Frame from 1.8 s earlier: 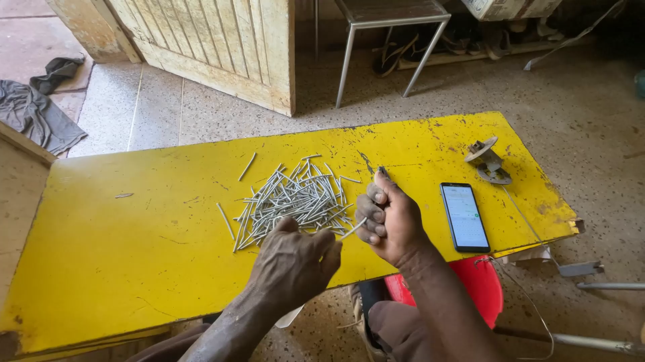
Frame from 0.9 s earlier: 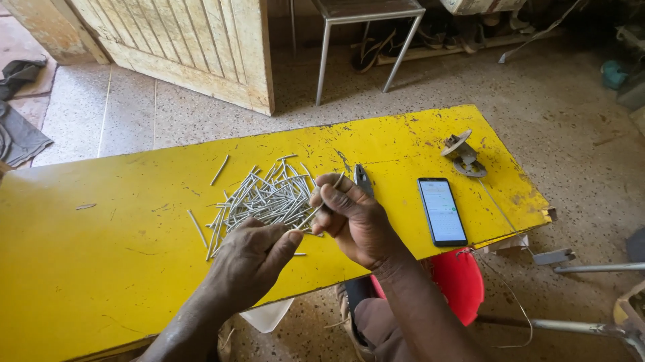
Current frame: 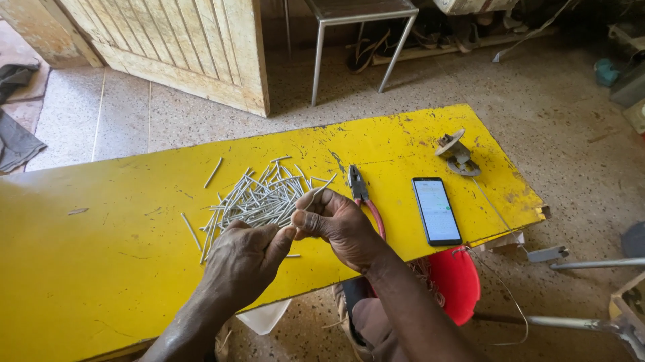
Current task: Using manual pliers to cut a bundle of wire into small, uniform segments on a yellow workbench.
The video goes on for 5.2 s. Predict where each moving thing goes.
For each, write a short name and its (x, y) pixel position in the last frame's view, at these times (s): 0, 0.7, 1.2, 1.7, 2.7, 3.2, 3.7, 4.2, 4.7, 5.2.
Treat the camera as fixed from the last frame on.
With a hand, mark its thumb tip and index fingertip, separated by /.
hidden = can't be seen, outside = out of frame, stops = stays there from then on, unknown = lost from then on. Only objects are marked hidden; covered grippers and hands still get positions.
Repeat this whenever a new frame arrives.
red-handled pliers: (363, 201) (363, 201) (363, 201) (363, 201) (363, 201) (350, 209) (345, 193) (241, 234) (217, 235) (241, 231)
bundle of silver wire: (293, 223) (290, 220) (290, 224) (284, 229) (268, 195) (259, 217) (235, 217) (233, 206) (237, 207) (241, 207)
left hand: (289, 233)/(271, 259) (284, 233)/(266, 254) (283, 235)/(260, 260) (283, 243)/(264, 258) (268, 219)/(270, 185) (254, 225)/(273, 220) (239, 210)/(257, 206) (233, 208)/(248, 207) (234, 209)/(244, 204) (240, 212)/(247, 205)
right hand: (298, 217)/(298, 208) (295, 210)/(294, 205) (343, 172)/(306, 200) (340, 173)/(321, 182) (340, 222)/(357, 218) (352, 230)/(377, 210) (371, 234)/(377, 218) (317, 266)/(307, 251) (295, 253)/(290, 253) (299, 254)/(283, 247)

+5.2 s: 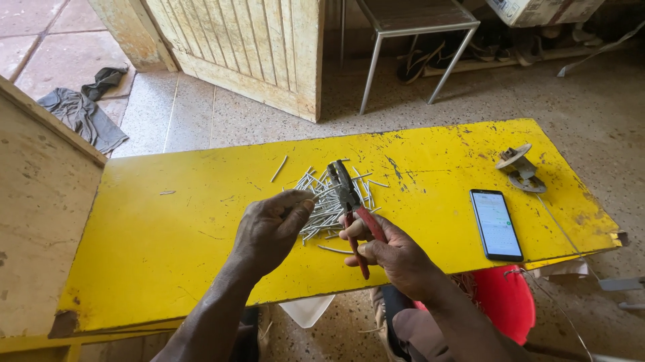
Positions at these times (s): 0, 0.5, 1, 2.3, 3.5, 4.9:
red-handled pliers: (353, 208) (354, 207) (367, 211) (348, 223) (333, 215) (339, 217)
bundle of silver wire: (310, 199) (311, 203) (311, 205) (288, 224) (299, 205) (314, 197)
left hand: (311, 203)/(314, 198) (309, 202)/(316, 194) (309, 205)/(318, 197) (287, 205)/(299, 208) (311, 199)/(309, 205) (315, 198)/(313, 204)
right hand: (360, 248)/(344, 240) (352, 237)/(353, 221) (332, 230)/(349, 235) (345, 243)/(330, 259) (318, 237)/(317, 244) (322, 245)/(309, 251)

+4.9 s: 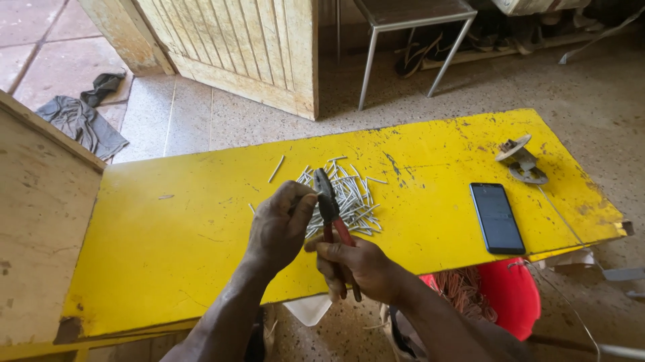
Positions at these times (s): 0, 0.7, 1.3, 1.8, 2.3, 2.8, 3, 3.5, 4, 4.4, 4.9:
red-handled pliers: (332, 217) (335, 212) (348, 203) (372, 199) (385, 193) (392, 195) (389, 196) (393, 191) stops
bundle of silver wire: (310, 197) (313, 196) (298, 233) (320, 220) (330, 225) (342, 237) (348, 237) (347, 218) stops
left hand: (312, 198)/(310, 204) (308, 201)/(312, 198) (300, 208)/(313, 195) (309, 208)/(330, 209) (338, 230)/(330, 228) (352, 246)/(342, 251) (352, 253)/(347, 261) (350, 230)/(340, 214) (350, 231)/(341, 231) (351, 232)/(343, 227) (352, 229)/(344, 220)
right hand: (320, 245)/(308, 251) (330, 236)/(334, 235) (326, 207)/(325, 218) (350, 200)/(346, 208) (362, 200)/(358, 208) (366, 200)/(364, 203) (365, 204)/(364, 206) (370, 191)/(365, 197) (383, 188)/(359, 202) (384, 186)/(370, 194) (382, 188)/(357, 202)

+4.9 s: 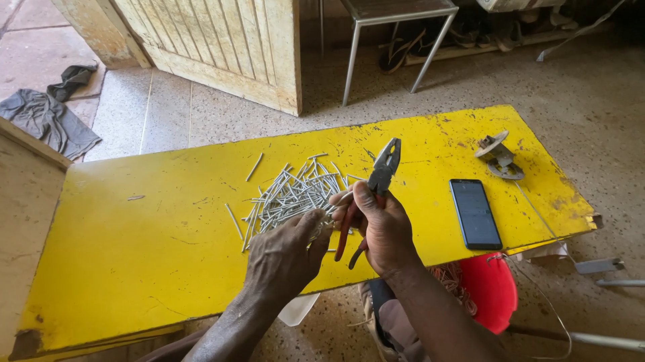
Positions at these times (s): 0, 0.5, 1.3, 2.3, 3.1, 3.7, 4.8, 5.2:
red-handled pliers: (374, 193) (379, 193) (367, 198) (324, 222) (316, 218) (311, 221) (328, 203) (328, 207)
bundle of silver wire: (329, 214) (330, 222) (258, 205) (237, 193) (248, 196) (254, 206) (283, 215) (301, 234)
left hand: (330, 228)/(323, 219) (330, 231)/(307, 243) (291, 206)/(274, 200) (273, 195)/(248, 195) (284, 203)/(265, 205) (241, 176)/(257, 199) (286, 198)/(287, 192) (311, 244)/(306, 234)
right hand: (360, 186)/(335, 201) (354, 192)/(346, 209) (350, 205)/(351, 198) (329, 265)/(308, 236) (309, 237)/(307, 242) (295, 240)/(305, 252) (310, 210)/(309, 216) (309, 220)/(315, 225)

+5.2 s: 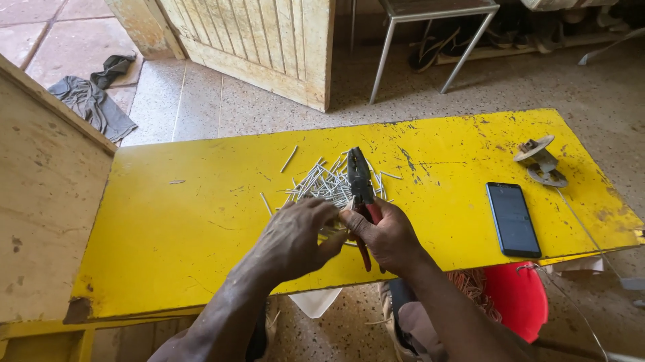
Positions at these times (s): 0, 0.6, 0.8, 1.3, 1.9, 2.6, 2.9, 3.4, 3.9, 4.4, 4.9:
red-handled pliers: (364, 201) (378, 199) (401, 189) (395, 197) (412, 193) (420, 197) (423, 195) (415, 194) (422, 191) (426, 190) (421, 192)
bundle of silver wire: (336, 225) (347, 212) (344, 211) (349, 237) (355, 224) (361, 211) (364, 212) (362, 226) (366, 233) (366, 222) (359, 218)
left hand: (346, 236)/(341, 226) (348, 226)/(344, 233) (345, 211)/(341, 221) (355, 222)/(354, 239) (351, 212)/(358, 220) (354, 204)/(361, 206) (364, 214)/(380, 214) (363, 217)/(354, 258) (367, 226)/(352, 258) (366, 224)/(376, 225) (373, 216)/(369, 215)
right hand: (344, 212)/(349, 218) (352, 204)/(358, 209) (380, 185)/(378, 196) (367, 203)/(368, 202) (387, 187)/(376, 194) (399, 183)/(389, 193) (404, 184)/(397, 190) (391, 189)/(382, 205) (395, 187)/(388, 205) (401, 185)/(394, 197) (396, 184)/(388, 193)

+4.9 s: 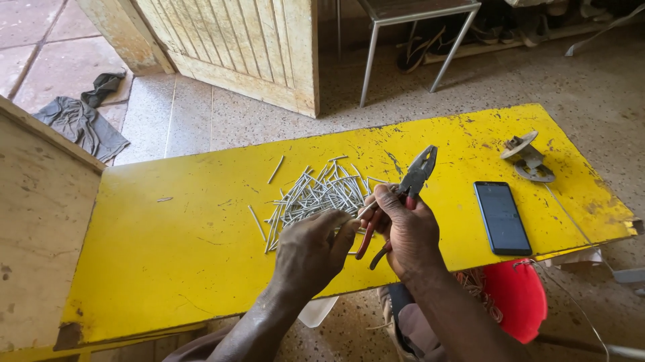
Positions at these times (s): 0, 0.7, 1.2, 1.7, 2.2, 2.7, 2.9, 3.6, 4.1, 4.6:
red-handled pliers: (405, 196) (412, 201) (422, 190) (403, 195) (421, 190) (416, 189) (416, 186) (414, 189) (419, 188) (399, 193)
bundle of silver wire: (345, 225) (346, 210) (350, 225) (335, 226) (337, 220) (327, 229) (326, 230) (334, 241) (342, 251) (335, 233)
left hand: (357, 223)/(354, 222) (348, 213)/(343, 214) (357, 232)/(364, 222) (334, 224)/(350, 229) (326, 217)/(357, 222) (322, 218)/(343, 242) (325, 216)/(340, 239) (335, 225)/(342, 256) (374, 283)/(353, 268) (344, 251)/(338, 227)
right hand: (379, 189)/(373, 199) (390, 192)/(382, 200) (397, 187)/(391, 196) (382, 192)/(371, 202) (400, 180)/(393, 191) (389, 191)/(388, 185) (382, 197)/(389, 177) (382, 193)/(384, 188) (391, 196)/(395, 186) (373, 200)/(376, 190)

